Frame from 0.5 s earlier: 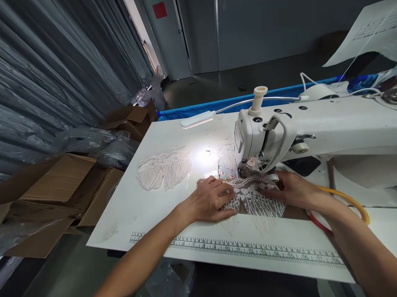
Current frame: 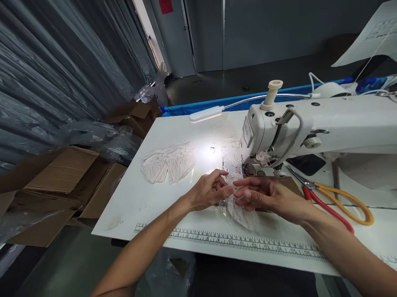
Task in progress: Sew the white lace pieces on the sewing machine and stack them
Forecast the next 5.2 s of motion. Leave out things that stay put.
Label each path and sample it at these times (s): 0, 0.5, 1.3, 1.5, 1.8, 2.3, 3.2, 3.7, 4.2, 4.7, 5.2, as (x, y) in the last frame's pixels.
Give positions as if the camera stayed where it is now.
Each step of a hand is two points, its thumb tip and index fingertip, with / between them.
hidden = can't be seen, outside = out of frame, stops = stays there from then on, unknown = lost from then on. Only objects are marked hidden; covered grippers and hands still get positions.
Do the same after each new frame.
white lace piece: (241, 206) (227, 198) (229, 195) (230, 195) (231, 195) (231, 193) (231, 194) (236, 197) (238, 194) stops
left hand: (234, 191)/(231, 177) (224, 192)/(221, 178) (228, 184)/(219, 171) (228, 184)/(220, 170) (229, 185)/(219, 169) (228, 183)/(218, 169) (228, 182)/(226, 172) (243, 202)/(242, 180) (246, 189)/(243, 175) (245, 188)/(245, 177) (245, 189)/(244, 181)
right hand: (244, 191)/(239, 187) (248, 196)/(237, 186) (257, 190)/(243, 181) (254, 193)/(242, 184) (254, 193)/(241, 184) (258, 203)/(242, 196) (257, 202)/(242, 195) (257, 202)/(243, 195) (255, 196)/(243, 188) stops

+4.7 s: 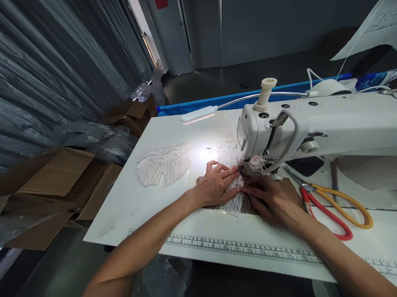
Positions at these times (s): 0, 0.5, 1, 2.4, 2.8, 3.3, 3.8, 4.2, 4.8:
white lace piece: (233, 193) (235, 195) (236, 192) (235, 181) (234, 179) (234, 178) (234, 177) (233, 176) (234, 173)
left hand: (241, 191)/(241, 179) (241, 192)/(240, 183) (239, 190)/(241, 182) (236, 197)/(236, 192) (238, 195)/(235, 191) (236, 191)/(236, 193) (237, 196)/(238, 196) (238, 197)/(236, 198) (234, 206)/(237, 198)
right hand: (251, 199)/(240, 191) (252, 200)/(241, 190) (253, 196)/(239, 187) (273, 202)/(258, 190) (245, 199)/(243, 197) (251, 202)/(241, 198) (256, 194)/(244, 189) (253, 190)/(240, 181) (255, 190)/(242, 182)

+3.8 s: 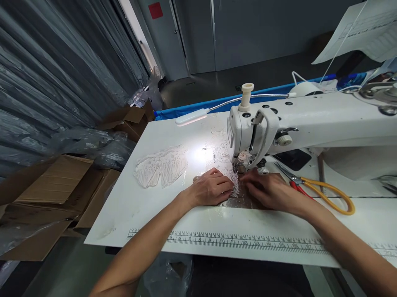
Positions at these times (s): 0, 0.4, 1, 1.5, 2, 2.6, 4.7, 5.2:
white lace piece: (229, 175) (228, 174) (228, 171) (226, 166) (225, 162) (223, 158) stops
left hand: (232, 192)/(233, 192) (232, 193)/(231, 194) (229, 202)/(232, 195) (230, 200)/(234, 187) (231, 196)/(234, 182) (233, 193)/(234, 176) (146, 164)/(148, 161) (139, 165)/(144, 164)
right hand: (249, 189)/(238, 186) (247, 187)/(235, 179) (249, 186)/(237, 180) (247, 187)/(235, 179) stops

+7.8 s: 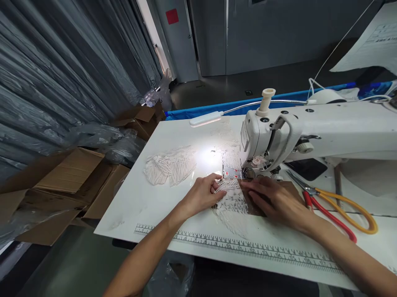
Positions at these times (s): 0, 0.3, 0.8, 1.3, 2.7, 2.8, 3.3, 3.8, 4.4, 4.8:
left hand: (228, 193)/(224, 181) (227, 191)/(223, 177) (230, 191)/(223, 177) (230, 190)/(224, 177) (225, 185)/(224, 176) (225, 185)/(224, 176) (225, 185)/(223, 176) (231, 184)/(226, 175) (235, 190)/(232, 188) (242, 196)/(241, 174)
right hand: (253, 193)/(242, 184) (251, 193)/(241, 182) (253, 201)/(241, 193) (256, 202)/(242, 196) (256, 198)/(242, 185) (256, 198)/(242, 186) (257, 203)/(241, 193) (257, 207)/(242, 203) (241, 193)/(236, 183) (243, 189)/(239, 188)

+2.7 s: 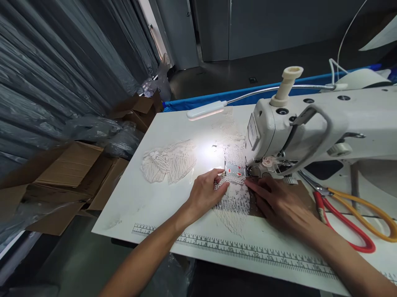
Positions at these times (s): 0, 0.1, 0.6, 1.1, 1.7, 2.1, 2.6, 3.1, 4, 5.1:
left hand: (227, 184)/(226, 174) (227, 184)/(226, 174) (227, 184)/(225, 174) (234, 183)/(228, 173) (238, 191)/(235, 188) (246, 197)/(245, 173) (242, 185)/(238, 169) (239, 178)/(241, 173) (243, 191)/(246, 180) (246, 190)/(246, 177)
right hand: (261, 198)/(246, 183) (261, 198)/(245, 185) (262, 205)/(245, 193) (262, 208)/(245, 204) (245, 194)/(240, 181) (247, 190)/(243, 188) (253, 191)/(245, 186) (259, 211)/(245, 201) (262, 206)/(247, 194) (261, 202)/(246, 188)

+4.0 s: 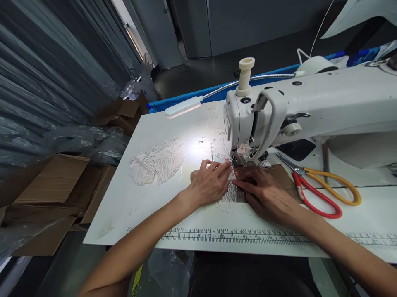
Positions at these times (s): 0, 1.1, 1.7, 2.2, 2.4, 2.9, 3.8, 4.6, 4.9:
white lace piece: (227, 191) (227, 188) (227, 186) (228, 185) (228, 186) (228, 185) (226, 175) stops
left hand: (230, 182)/(232, 171) (232, 180)/(232, 168) (232, 181)/(234, 167) (232, 181)/(232, 169) (233, 181)/(233, 171) (233, 179)/(234, 169) (226, 193)/(227, 190) (229, 181)/(232, 178) (231, 187)/(231, 186)
right hand: (248, 192)/(234, 184) (247, 189)/(233, 179) (246, 188)/(234, 177) (246, 189)/(234, 177) (246, 189)/(235, 178) (245, 184)/(235, 173) unknown

